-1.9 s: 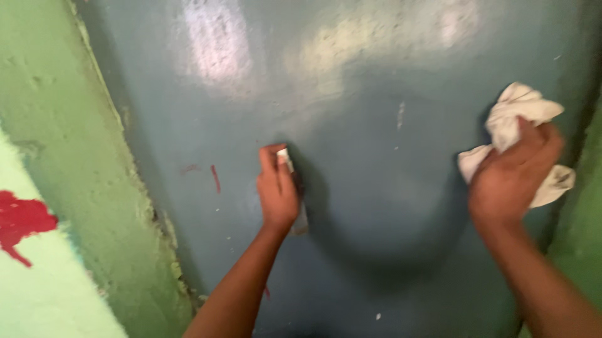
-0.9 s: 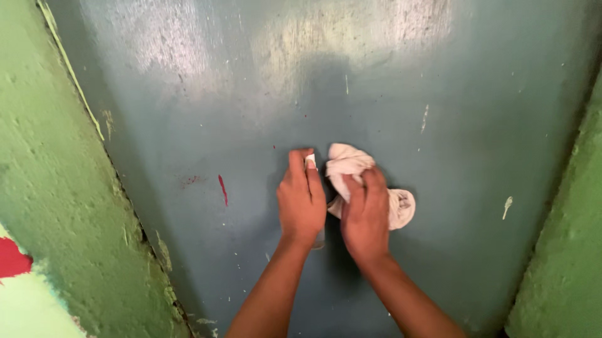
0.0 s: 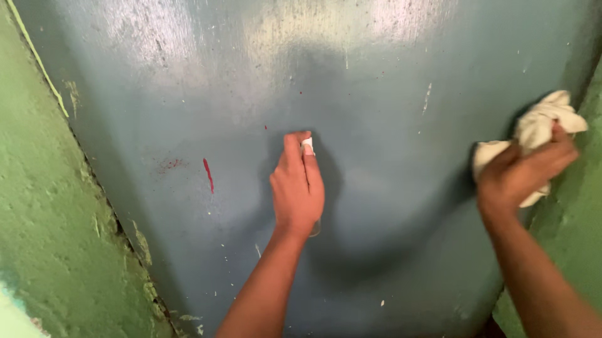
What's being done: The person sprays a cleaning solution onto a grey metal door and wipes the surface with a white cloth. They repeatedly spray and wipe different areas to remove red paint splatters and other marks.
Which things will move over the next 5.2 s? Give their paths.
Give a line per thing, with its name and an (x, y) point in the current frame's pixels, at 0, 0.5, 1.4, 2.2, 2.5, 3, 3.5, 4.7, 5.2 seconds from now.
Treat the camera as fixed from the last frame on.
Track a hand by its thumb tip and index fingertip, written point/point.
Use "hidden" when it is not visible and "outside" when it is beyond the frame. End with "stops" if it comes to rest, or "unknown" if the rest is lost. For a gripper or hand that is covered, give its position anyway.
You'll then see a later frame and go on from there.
small clear spray bottle with white nozzle: (311, 186) (310, 186) (309, 186) (312, 187) (312, 186) (313, 186) (327, 198) (405, 233) (371, 222)
white cloth: (529, 144) (352, 141) (521, 168) (458, 177) (516, 201) (516, 181) (485, 237) (481, 241) (472, 243)
left hand: (305, 148)/(305, 136) (307, 148)/(306, 138) (304, 147)/(304, 139) (307, 147)/(307, 138) (305, 147)/(305, 137) (307, 147)/(307, 137) (325, 155)/(322, 149) (407, 234)/(403, 191) (375, 224)/(374, 185)
right hand: (507, 144)/(536, 126) (349, 155)/(337, 127) (502, 174)/(527, 156) (448, 188)/(465, 171) (504, 208)/(523, 204) (507, 188)/(527, 177) (478, 243)/(493, 231) (473, 266)/(486, 232) (463, 264)/(476, 234)

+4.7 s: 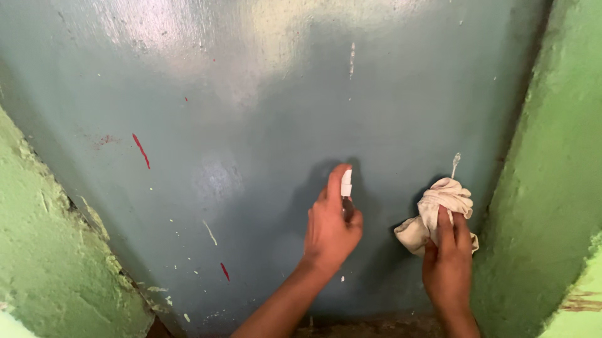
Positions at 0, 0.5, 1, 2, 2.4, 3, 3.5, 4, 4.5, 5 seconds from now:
small clear spray bottle with white nozzle: (346, 207) (313, 197) (317, 200) stops
white cloth: (438, 216) (427, 218) (381, 208) (419, 232) (394, 172) (478, 177) (367, 168) (478, 149) (413, 169) (435, 152)
left hand: (349, 208)/(345, 164) (318, 199)/(315, 159) (319, 202)/(322, 163) stops
right hand: (430, 242)/(442, 207) (418, 239)/(430, 209) (387, 232)/(395, 205) (414, 226)/(439, 190) (373, 172)/(387, 151) (473, 185)/(489, 161) (349, 184)/(341, 159) (479, 160)/(486, 132) (402, 175)/(410, 148) (431, 160)/(434, 139)

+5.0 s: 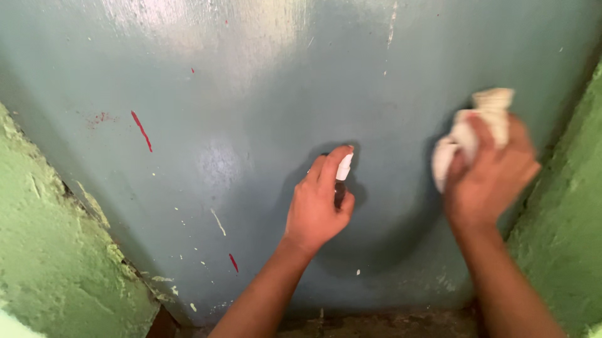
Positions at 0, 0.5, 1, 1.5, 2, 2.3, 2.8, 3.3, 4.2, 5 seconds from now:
small clear spray bottle with white nozzle: (340, 191) (341, 190) (339, 191) (330, 193) (217, 228) (212, 224) (205, 222) (206, 223) (179, 227) (148, 227)
white cloth: (473, 137) (500, 162) (416, 158) (511, 174) (352, 144) (292, 152) (292, 146) (355, 156) (273, 162) (203, 195)
left hand: (342, 193)/(347, 149) (342, 194)/(346, 149) (342, 194)/(346, 149) (332, 197)/(332, 148) (234, 225)/(211, 187) (227, 219)/(203, 183) (217, 216)/(194, 178) (216, 219)/(197, 181) (192, 224)/(168, 190) (173, 220)/(137, 189)
right hand: (467, 147)/(474, 122) (493, 165)/(516, 139) (412, 176)/(407, 150) (508, 183)/(536, 154) (345, 151)/(340, 121) (282, 169)/(265, 138) (286, 163)/(275, 139) (352, 166)/(362, 141) (278, 181)/(255, 161) (199, 217)/(171, 201)

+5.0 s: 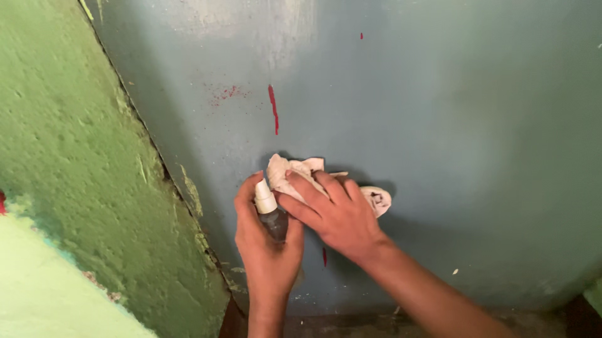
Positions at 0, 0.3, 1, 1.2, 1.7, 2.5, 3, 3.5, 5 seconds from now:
small clear spray bottle with white nozzle: (273, 219) (314, 220) (312, 219) (313, 220) (325, 224) (320, 222) (326, 223) (323, 221) (352, 230)
white cloth: (315, 184) (410, 161) (392, 177) (350, 187) (504, 171) (375, 175) (566, 126) hidden (594, 215)
left hand: (295, 211)/(261, 175) (326, 217)/(304, 176) (324, 217)/(305, 176) (327, 218)/(306, 176) (334, 221)/(320, 177) (332, 220)/(314, 178) (336, 220)/(320, 177) (331, 220)/(319, 177) (359, 226)/(349, 186)
right hand: (307, 207)/(284, 190) (399, 181)/(395, 156) (377, 195)/(391, 168) (333, 207)/(323, 186) (496, 187)/(518, 161) (357, 190)/(341, 176) (549, 145)/(578, 116) unknown

